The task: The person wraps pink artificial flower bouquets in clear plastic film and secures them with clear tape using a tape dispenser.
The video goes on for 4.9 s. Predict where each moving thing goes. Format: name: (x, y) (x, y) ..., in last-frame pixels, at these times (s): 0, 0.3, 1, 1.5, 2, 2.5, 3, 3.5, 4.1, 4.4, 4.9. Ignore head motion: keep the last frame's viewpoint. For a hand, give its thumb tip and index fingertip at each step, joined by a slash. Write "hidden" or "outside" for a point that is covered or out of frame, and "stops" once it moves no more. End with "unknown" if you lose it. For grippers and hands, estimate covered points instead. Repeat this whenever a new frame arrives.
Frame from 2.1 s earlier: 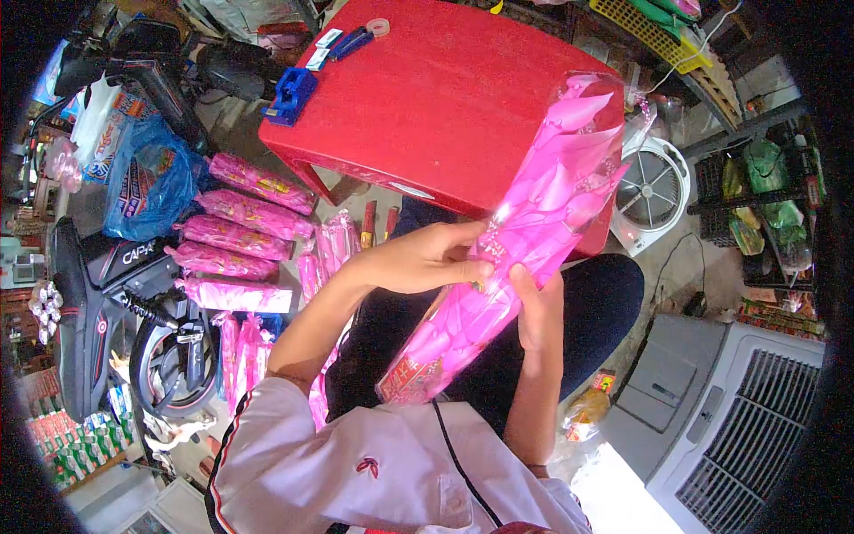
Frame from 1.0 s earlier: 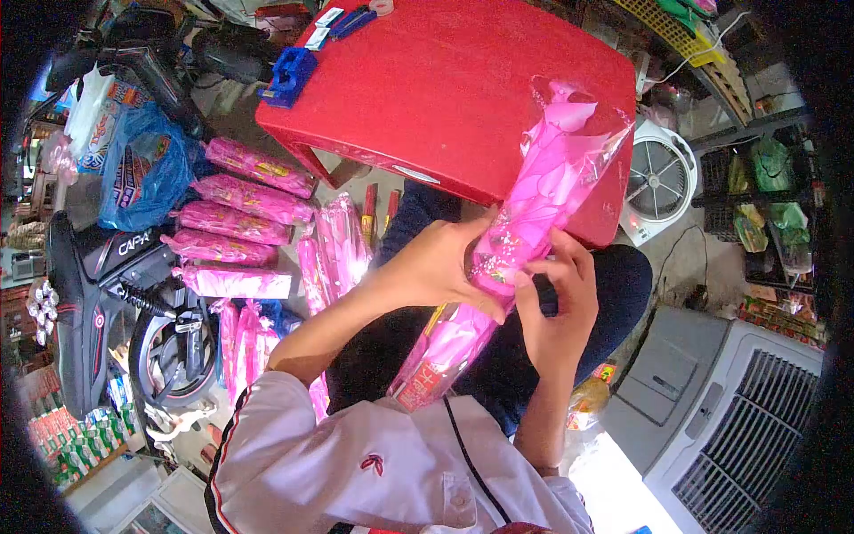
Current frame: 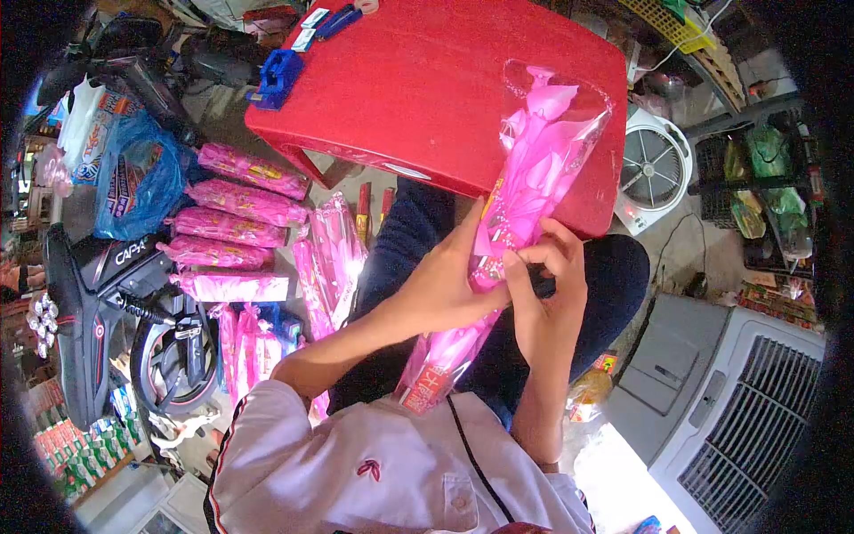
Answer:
pink bouquet in clear film: (504, 240) (491, 241) (490, 222) (485, 216) (478, 211) (462, 202) (453, 203) (482, 204) (521, 223) (503, 202) (497, 198)
left hand: (513, 285)/(490, 197) (462, 236)/(499, 233) (428, 241)/(510, 203) (437, 247)/(511, 228) (419, 213)/(496, 207) (395, 213)/(481, 185) (424, 236)/(473, 193) (435, 251)/(470, 211) (446, 244)/(480, 224) (471, 272)/(470, 212) (442, 275)/(508, 237)
right hand: (515, 262)/(524, 259) (527, 265)/(530, 263) (551, 277)/(553, 279) (566, 309)/(566, 312) (576, 298)/(574, 297) (606, 300)/(593, 297) (564, 271)/(553, 275) (542, 266)/(538, 269) (536, 273)/(533, 274) (549, 284)/(545, 292) (530, 296)/(527, 296)

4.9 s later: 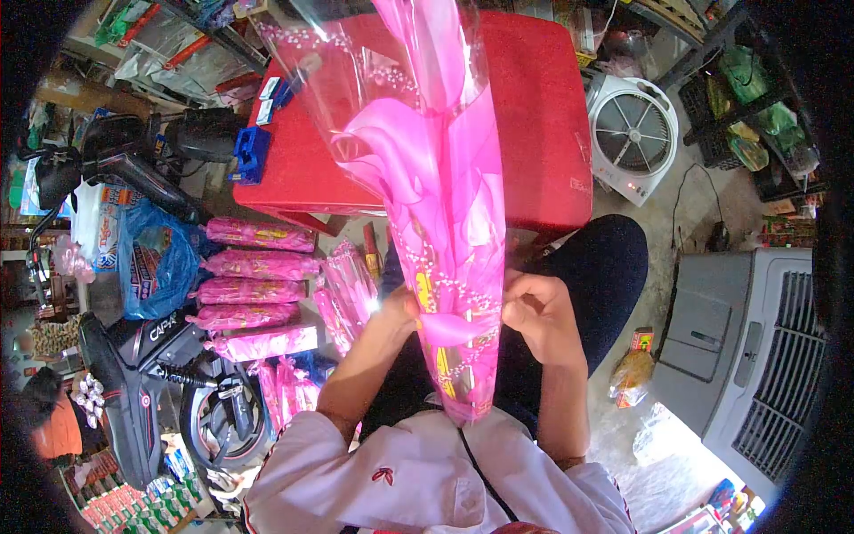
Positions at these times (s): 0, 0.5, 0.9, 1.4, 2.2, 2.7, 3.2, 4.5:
pink bouquet in clear film: (447, 224) (491, 222) (510, 213) (516, 204) (369, 187) (227, 245) (238, 237) (451, 142)
clear tape roll: (310, 63) (310, 63) (310, 63) (310, 63) (310, 63) (310, 63) (333, 62) (509, 161)
left hand: (404, 308)/(477, 254) (428, 294)/(482, 245) (467, 256)/(466, 211) (497, 263)/(487, 206) (366, 223)/(361, 199) (242, 278)/(225, 269) (260, 276)/(248, 268) (427, 159)/(471, 154)
right hand: (499, 309)/(499, 309) (509, 329)/(492, 298) (505, 281)/(513, 282) (513, 266)/(513, 265) (462, 207)/(466, 155) (341, 99)/(342, 80) (334, 66)/(334, 64) (504, 179)/(495, 174)

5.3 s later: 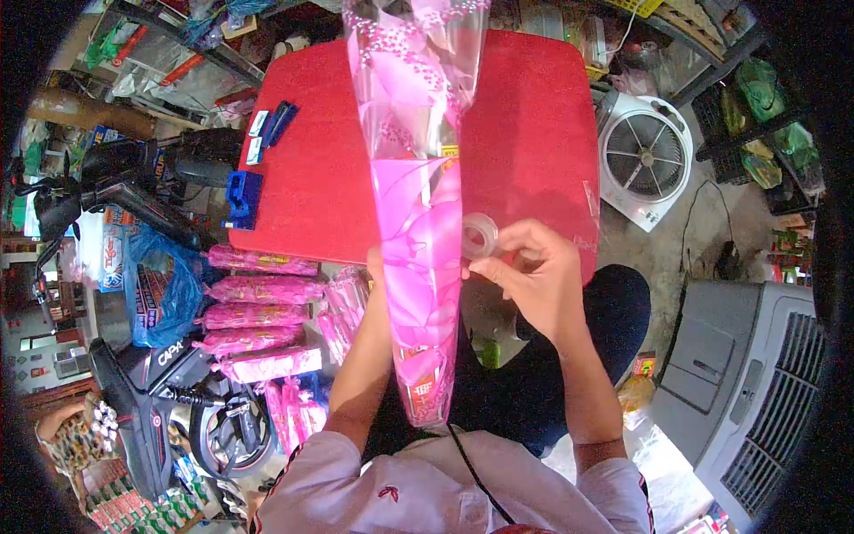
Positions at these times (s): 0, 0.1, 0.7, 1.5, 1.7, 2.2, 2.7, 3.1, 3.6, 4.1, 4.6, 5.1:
pink bouquet in clear film: (418, 207) (415, 207) (394, 213) (378, 235) (361, 243) (345, 262) (343, 279) (329, 266) (329, 266) (340, 270) (349, 250) (355, 248)
clear tape roll: (478, 236) (475, 239) (464, 250) (471, 286) (467, 299) (467, 328) (469, 331) (463, 336) (464, 335) (470, 330) (472, 323) (468, 301)
left hand: (409, 226)/(445, 213) (409, 229)/(444, 220) (402, 231)/(441, 232) (396, 270)/(436, 263) (393, 280)/(429, 287) (394, 297)/(439, 326) (394, 319)/(437, 328) (388, 305)/(434, 326) (377, 296)/(435, 323) (378, 296)/(442, 322) (379, 283)/(441, 315) (384, 292)/(434, 320)
right hand: (478, 268)/(490, 247) (479, 269)/(495, 242) (494, 255)/(487, 246) (499, 277)/(496, 277) (499, 291)/(493, 291) (505, 324)/(495, 329) (506, 328)/(497, 335) (512, 341)/(497, 335) (499, 349)/(499, 328) (508, 338)/(500, 333) (512, 330)/(500, 329) (497, 337)/(495, 308)

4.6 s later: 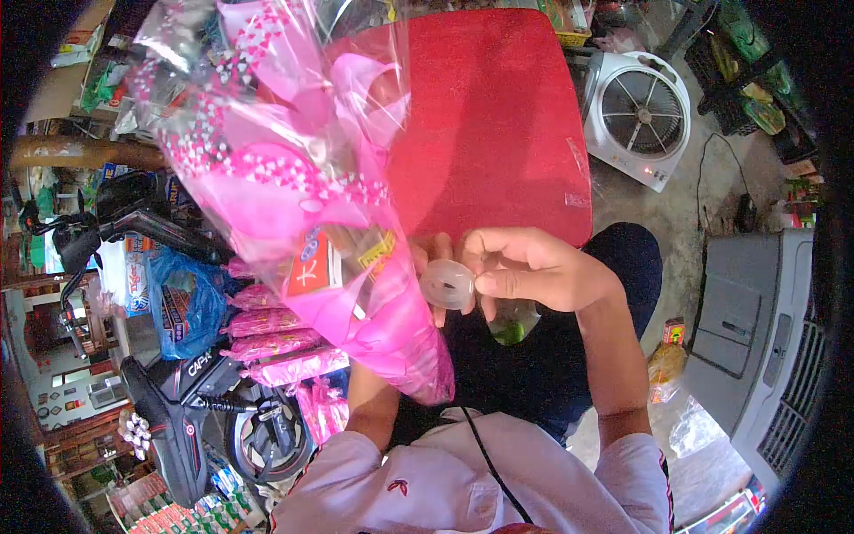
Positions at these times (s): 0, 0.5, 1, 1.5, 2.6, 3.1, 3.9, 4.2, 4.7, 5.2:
pink bouquet in clear film: (320, 227) (328, 226) (326, 230) (285, 251) (266, 241) (229, 280) (243, 276) (247, 279) (284, 260) (463, 282)
clear tape roll: (447, 284) (442, 263) (440, 279) (423, 298) (410, 284) (393, 304) (391, 288) (394, 295) (404, 295) hidden
left hand: (353, 255)/(416, 280) (361, 264)/(411, 286) (361, 279)/(397, 298) (348, 285)/(379, 302) (346, 271)/(375, 286) (320, 298)/(348, 308) (322, 286)/(355, 294) (324, 293)/(361, 299) (391, 289)/(411, 294) (365, 356)/(404, 288)
right hand: (481, 284)/(474, 287) (470, 295)/(465, 265) (468, 308)/(463, 268) (458, 316)/(457, 292) (463, 322)/(466, 315) (451, 316)/(445, 320) (446, 293)/(444, 297) (459, 295)/(460, 299) (473, 277)/(472, 289) (494, 291)/(497, 276)

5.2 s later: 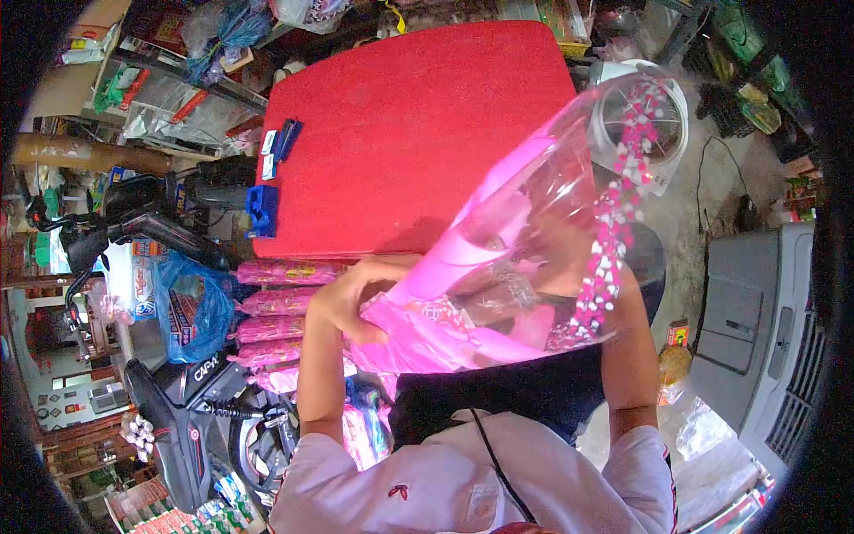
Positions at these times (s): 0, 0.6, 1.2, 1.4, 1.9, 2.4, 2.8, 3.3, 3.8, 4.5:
pink bouquet in clear film: (480, 274) (459, 251) (464, 273) (464, 283) (500, 356) (526, 370) (533, 353) (529, 374) (536, 371) (514, 358)
clear tape roll: hidden hidden (495, 347) (490, 349) (519, 335) (549, 329) (540, 303) (538, 322) (539, 335) (533, 288)
left hand: (387, 345)/(423, 281) (409, 323)/(428, 270) (458, 298)/(456, 262) (462, 295)/(457, 216) (473, 376)/(516, 303) (477, 390)/(528, 336) (491, 377)/(523, 305) (490, 398)/(523, 333) (502, 392)/(539, 347) (490, 383)/(519, 294)
right hand: (510, 281)/(512, 268) (572, 318)/(574, 311) (548, 368)/(547, 347) (534, 362)/(539, 346) (555, 381)/(549, 358) (588, 348)/(580, 335) (581, 363)/(573, 351) (566, 383)/(559, 358) (592, 351)/(589, 333) (626, 340)/(620, 326)

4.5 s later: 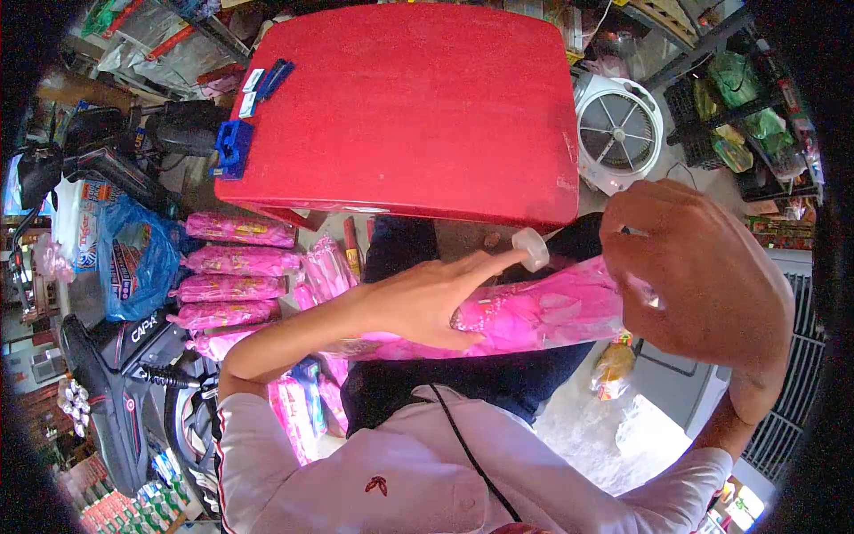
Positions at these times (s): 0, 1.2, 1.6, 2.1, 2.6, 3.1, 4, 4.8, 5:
pink bouquet in clear film: (507, 318) (493, 295) (503, 300) (505, 299) (475, 231) (513, 232) (517, 234) hidden hidden
clear tape roll: (531, 248) (522, 340) (507, 340) (509, 339) (543, 263) hidden hidden hidden hidden
left hand: (480, 344)/(516, 253) (511, 303)/(519, 223) (511, 305)/(528, 265) (516, 309)/(525, 246) (451, 254)/(455, 196) (389, 298)/(425, 221) (395, 308)/(441, 227) unknown
right hand: (643, 285)/(641, 271) (551, 322)/(543, 308) (540, 291)/(540, 279) (545, 296)/(542, 284) (622, 314)/(620, 301) (596, 311)/(571, 284) (558, 274)/(521, 258) (543, 237)/(534, 231) (518, 296)/(522, 291)

